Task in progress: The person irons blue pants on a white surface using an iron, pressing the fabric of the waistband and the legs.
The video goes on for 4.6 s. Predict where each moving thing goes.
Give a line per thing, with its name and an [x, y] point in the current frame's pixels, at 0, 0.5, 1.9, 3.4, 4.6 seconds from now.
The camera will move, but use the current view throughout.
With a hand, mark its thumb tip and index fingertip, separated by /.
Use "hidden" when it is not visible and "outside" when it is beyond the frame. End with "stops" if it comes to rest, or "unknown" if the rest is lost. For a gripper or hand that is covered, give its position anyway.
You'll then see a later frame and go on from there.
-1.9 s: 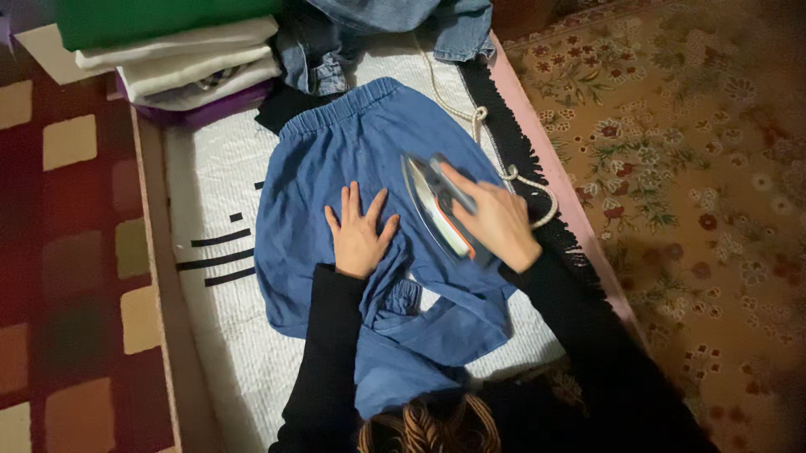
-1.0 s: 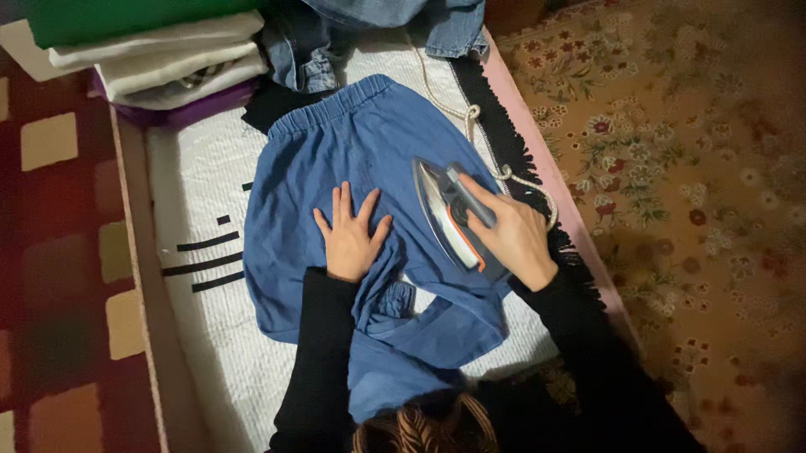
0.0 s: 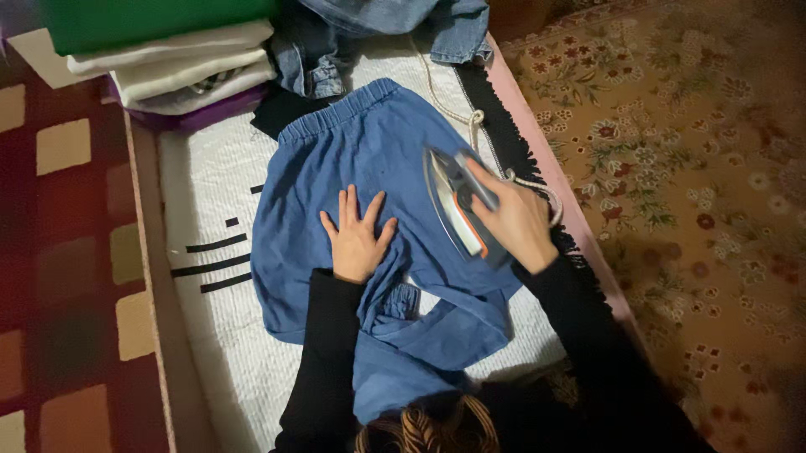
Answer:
gray and orange iron: [463, 208] [442, 170] [458, 238] [396, 168] [398, 176]
left hand: [395, 223]/[380, 194] [395, 223]/[379, 194] [395, 223]/[379, 194] [391, 220]/[361, 189] [384, 222]/[363, 189]
right hand: [471, 201]/[469, 158] [446, 158]/[442, 113] [464, 232]/[456, 190] [398, 154]/[383, 112] [403, 166]/[390, 121]

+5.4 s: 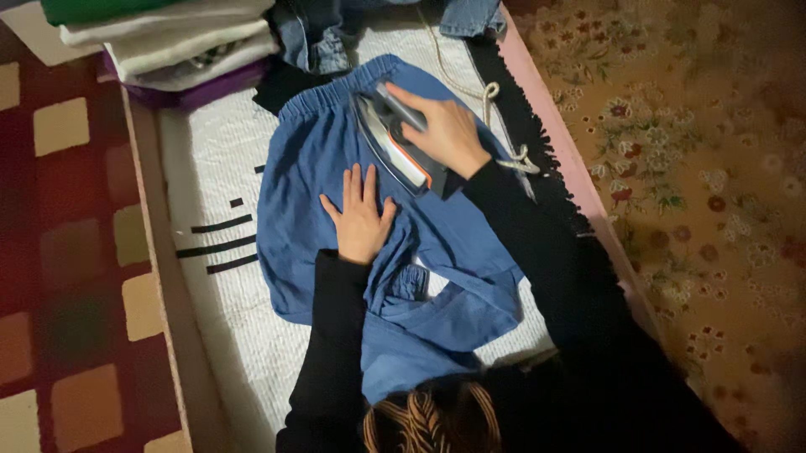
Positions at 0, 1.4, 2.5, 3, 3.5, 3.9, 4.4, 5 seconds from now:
gray and orange iron: [401, 142] [444, 204] [474, 202] [436, 133] [480, 193] [451, 148] [477, 188] [437, 140]
left hand: [391, 202]/[370, 168] [392, 201]/[371, 167] [398, 200]/[394, 175] [397, 206]/[404, 184] [396, 203]/[400, 179] stops
right hand: [405, 127]/[390, 83] [459, 201]/[446, 158] [488, 201]/[480, 156] [447, 127]/[441, 81] [498, 194]/[494, 147] [460, 140]/[462, 96] [490, 186]/[489, 136] [448, 129]/[445, 88]

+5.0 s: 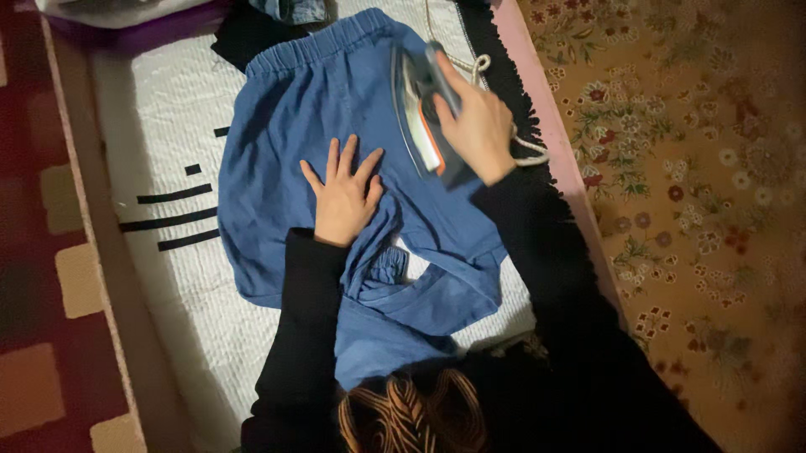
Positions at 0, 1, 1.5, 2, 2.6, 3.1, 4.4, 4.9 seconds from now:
gray and orange iron: [426, 113] [409, 134] [427, 178] [415, 161] [407, 164] [408, 166] [455, 213] [457, 214]
left hand: [377, 181]/[377, 151] [373, 173]/[348, 137] [367, 172]/[342, 137] [365, 161]/[331, 121] [367, 171]/[336, 135] [368, 171]/[336, 135] [365, 121]/[361, 115] [368, 128]/[359, 118]
right hand: [438, 102]/[438, 54] [419, 122]/[414, 71] [438, 176]/[432, 121] [430, 159]/[423, 108] [421, 157]/[410, 104] [421, 159]/[412, 112] [461, 209]/[456, 163] [463, 209]/[457, 164]

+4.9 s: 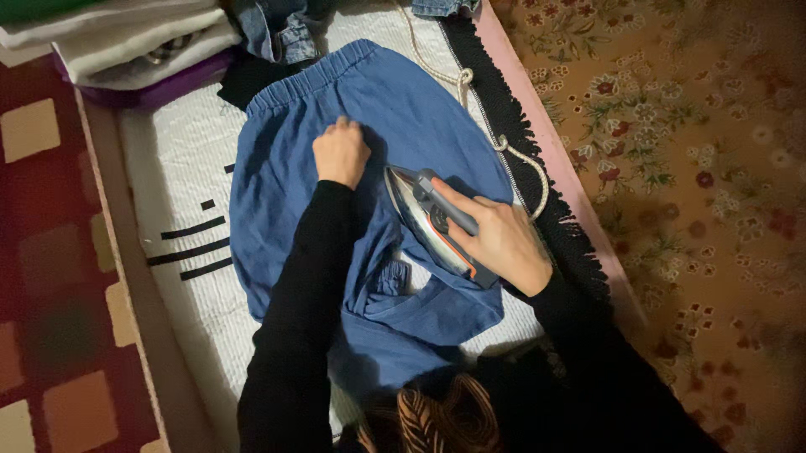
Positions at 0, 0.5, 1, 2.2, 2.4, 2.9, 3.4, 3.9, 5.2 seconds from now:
gray and orange iron: [438, 226] [432, 222] [366, 129] [394, 133] [401, 145] [413, 185] [391, 182] [363, 177] [362, 176]
blue pants with elastic waistband: [373, 209] [373, 209] [371, 212] [404, 219] [411, 229] [420, 223] [413, 221] [406, 217] [407, 217]
left hand: [364, 150]/[354, 142] [219, 145]/[215, 144] [415, 258]/[418, 226] [431, 307]/[420, 274] [452, 308]/[432, 289] [326, 113]/[300, 122] [295, 141]/[264, 151] [281, 164]/[266, 174] [255, 174]/[238, 179]
right hand: [444, 221]/[434, 178] [441, 216]/[427, 174] [363, 109]/[347, 62] [407, 110]/[386, 55] [412, 125]/[390, 69] [424, 165]/[401, 117] [405, 175]/[392, 125] [366, 158]/[348, 115] [376, 170]/[356, 120]

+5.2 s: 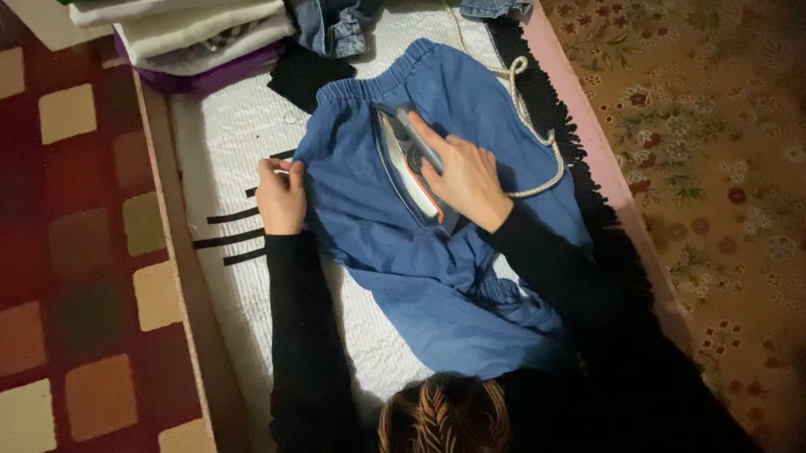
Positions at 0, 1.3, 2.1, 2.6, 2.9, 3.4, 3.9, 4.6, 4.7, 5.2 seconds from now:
gray and orange iron: [414, 169] [379, 150] [378, 165] [382, 148] [352, 138] [385, 157] [314, 149] [366, 158] [340, 144] [361, 156]
blue pants with elastic waistband: [438, 216] [421, 205] [423, 216] stops
left hand: [300, 164]/[284, 168] [284, 117]/[274, 136] [270, 165]/[261, 175] [258, 166]/[255, 177] [260, 161]/[255, 174] [258, 164]/[253, 181] [258, 165]/[251, 180] stops
right hand: [429, 164]/[414, 112] [387, 146]/[357, 92] [380, 160]/[352, 108] [381, 134]/[352, 95] [353, 128]/[322, 91] [390, 152]/[350, 110] [311, 139]/[273, 94] [369, 148]/[337, 115] [335, 126]/[309, 99] [351, 146]/[324, 116]

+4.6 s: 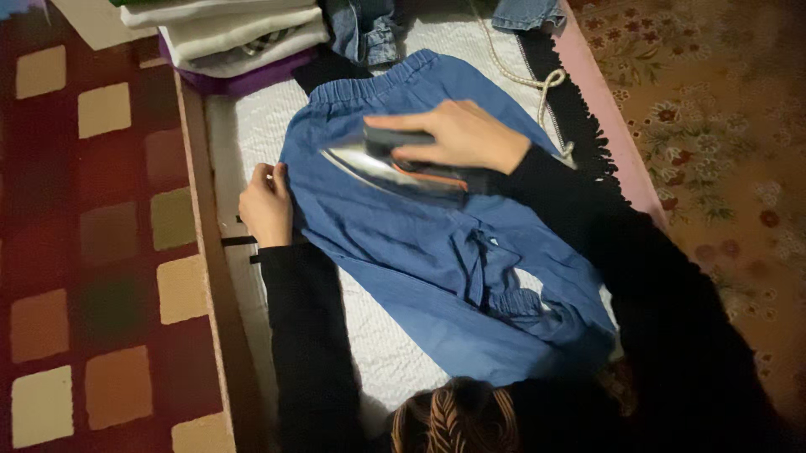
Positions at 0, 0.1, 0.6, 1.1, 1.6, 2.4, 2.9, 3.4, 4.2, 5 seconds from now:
gray and orange iron: [398, 165] [372, 150] [392, 163] [351, 165] [414, 204] [406, 199] [398, 156] [344, 157] [472, 163] [497, 166]
blue pants with elastic waistband: [443, 221] [440, 221] [441, 221] [435, 219] [440, 223] [436, 222] [433, 222] [434, 222] [432, 221] [425, 210]
right hand: [401, 155]/[371, 122] [368, 133]/[344, 105] [383, 152]/[357, 122] [341, 155]/[302, 119] [405, 201]/[370, 170] [401, 197]/[367, 164] [395, 144]/[370, 101] [343, 144]/[309, 106] [473, 145]/[468, 100] [501, 154]/[498, 105]

